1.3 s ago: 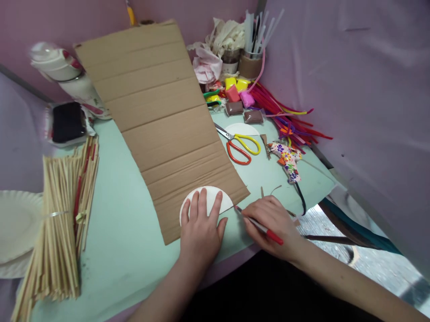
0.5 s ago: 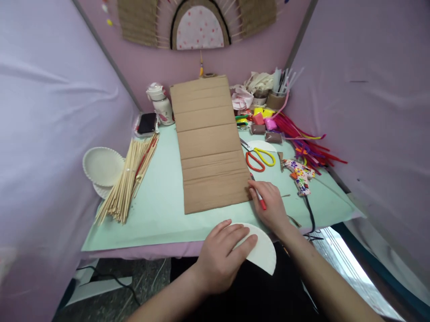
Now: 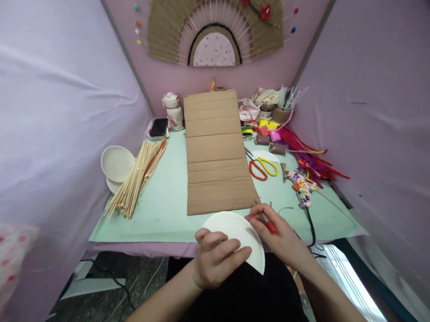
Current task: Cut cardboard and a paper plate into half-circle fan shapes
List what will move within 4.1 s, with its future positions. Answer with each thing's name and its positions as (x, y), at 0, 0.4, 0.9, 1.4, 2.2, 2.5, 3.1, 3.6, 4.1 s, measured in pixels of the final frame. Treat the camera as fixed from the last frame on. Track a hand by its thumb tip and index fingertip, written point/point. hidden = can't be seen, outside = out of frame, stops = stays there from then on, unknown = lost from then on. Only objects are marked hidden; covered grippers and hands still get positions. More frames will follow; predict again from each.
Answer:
large brown cardboard sheet: (217, 150) (217, 150) (216, 150) (214, 152) (194, 134) (186, 135) (190, 137) (194, 138) (199, 131)
white half paper plate: (236, 236) (270, 160) (259, 149) (259, 156) stops
red pen: (265, 221) (295, 163) (270, 152) (247, 171) hidden hidden hidden hidden hidden
red and yellow scissors: (259, 165) (259, 165) (259, 165) (259, 165) (259, 165) (259, 165) (254, 169) (270, 184) (273, 214)
left hand: (236, 251)/(250, 251) (194, 200)/(183, 178) (191, 180)/(178, 162) (194, 171)/(188, 162) (173, 162)/(173, 153) (167, 161)/(167, 154) (169, 163)/(169, 153) (164, 161)/(167, 151) (150, 158)/(157, 145)
right hand: (250, 219)/(252, 217) (279, 158)/(288, 154) (260, 150)/(265, 145) (237, 170)/(241, 162) unknown

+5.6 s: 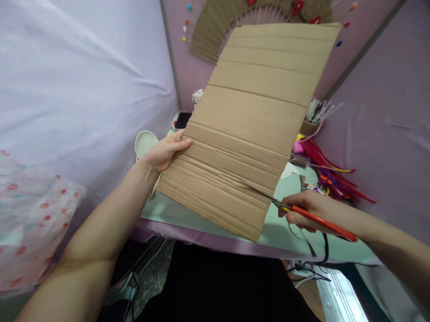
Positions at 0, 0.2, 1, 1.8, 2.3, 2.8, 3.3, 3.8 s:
large brown cardboard sheet: (245, 125) (240, 140) (244, 141) (238, 161) (247, 173) (250, 179) (221, 145) (233, 42)
red and yellow scissors: (292, 209) (290, 213) (289, 219) (289, 231) (297, 235) (295, 246) (313, 228) hidden
left hand: (192, 143)/(198, 131) (192, 145)/(198, 132) (193, 142)/(199, 132) (192, 152)/(201, 143) (204, 157)/(212, 147) (203, 163)/(212, 157) (196, 128)/(202, 130) (244, 111)/(236, 101)
right hand: (279, 223)/(291, 224) (278, 226)/(297, 228) (276, 228)/(276, 230) (272, 245)/(288, 256) (281, 245)/(293, 263) (275, 254)/(293, 272) (305, 230)/(301, 240) unknown

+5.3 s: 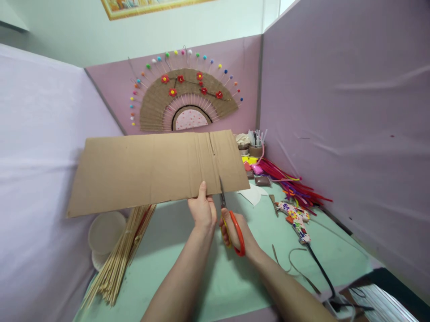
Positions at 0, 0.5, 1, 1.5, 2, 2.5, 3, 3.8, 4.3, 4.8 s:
large brown cardboard sheet: (158, 170) (159, 171) (148, 185) (149, 193) (154, 195) (136, 211) (154, 215) (150, 217) (139, 218) (151, 221)
red and yellow scissors: (227, 218) (230, 215) (232, 216) (234, 218) (229, 227) (230, 221) (234, 226) (238, 225) (232, 227) (232, 233)
left hand: (204, 181)/(194, 176) (213, 189)/(210, 188) (215, 199)/(212, 200) (217, 204)/(210, 202) (211, 205)/(208, 208) (212, 217)/(208, 217) (213, 220)/(208, 217) (218, 225)/(212, 222) (212, 227)/(211, 226) (210, 233)/(205, 226)
right hand: (220, 206)/(221, 223) (224, 204)/(221, 222) (225, 205)/(222, 225) (222, 207)/(229, 230) (223, 231)/(223, 233) (224, 216)/(228, 237) (223, 222)/(230, 242) (229, 217)/(236, 247) (229, 215)/(230, 248) (227, 218)/(234, 253)

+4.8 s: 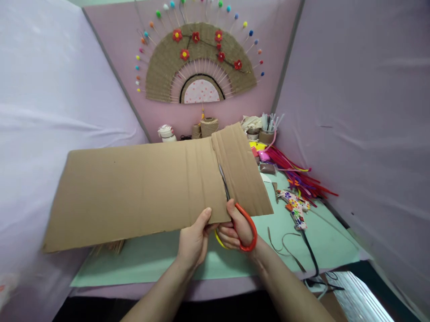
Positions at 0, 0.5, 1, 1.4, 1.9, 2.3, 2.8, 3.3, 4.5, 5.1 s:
large brown cardboard sheet: (155, 190) (165, 170) (131, 147) (157, 162) (83, 120) (156, 182) (182, 234) (156, 221) stops
narrow cardboard strip: hidden hidden hidden (234, 193) (265, 195) (265, 199) (254, 208) (228, 192) (190, 173) (166, 175)
red and yellow scissors: (233, 210) (228, 235) (268, 231) (270, 192) (304, 199) (306, 200) (292, 201) (260, 185) (244, 178) (205, 203)
left hand: (212, 207)/(207, 201) (206, 202)/(204, 200) (192, 199)/(187, 199) (186, 203)/(183, 191) (151, 185)/(139, 177) (147, 222)/(144, 204) (149, 265)/(160, 236) (160, 205)/(146, 188) (197, 176)/(197, 175) (172, 177)/(172, 176)
right hand: (230, 196)/(232, 227) (234, 216)/(221, 247) (247, 225)/(255, 238) (242, 194)/(255, 194) (268, 197)/(283, 201) (273, 198)/(286, 201) (262, 202)/(273, 203) (237, 185)/(247, 187) (226, 173)/(230, 180) (198, 203)/(194, 209)

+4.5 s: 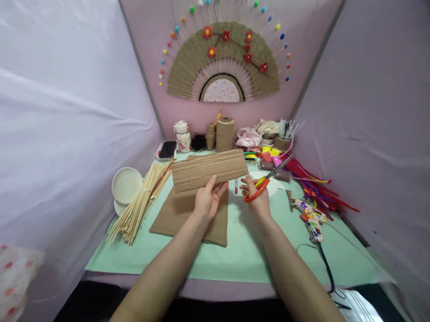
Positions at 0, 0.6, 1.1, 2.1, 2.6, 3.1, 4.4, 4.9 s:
narrow cardboard strip: (210, 170) (186, 169) (194, 172) (197, 173) (196, 174) (196, 177) (198, 179) (201, 179)
red and yellow scissors: (265, 182) (222, 202) (223, 201) (228, 203) stops
left hand: (217, 175)/(216, 173) (192, 173)/(192, 171) (199, 175)/(199, 171) (203, 176)/(204, 176) (203, 177)/(201, 177) (212, 179)/(208, 180) (209, 178)/(205, 179) (213, 180)/(209, 180)
right hand: (246, 174)/(248, 182) (217, 202)/(209, 207) (219, 203)/(210, 206) (220, 196)/(219, 213) (219, 198)/(221, 217) (225, 201)/(216, 214) (220, 202)/(219, 219) (219, 200)/(222, 221)

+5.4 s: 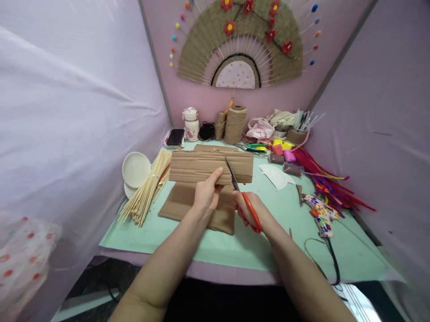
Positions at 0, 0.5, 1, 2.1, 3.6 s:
right hand: (230, 189)/(236, 210) (238, 190)/(229, 207) (234, 188)/(233, 210) (236, 188)/(232, 207) (244, 197)/(235, 207)

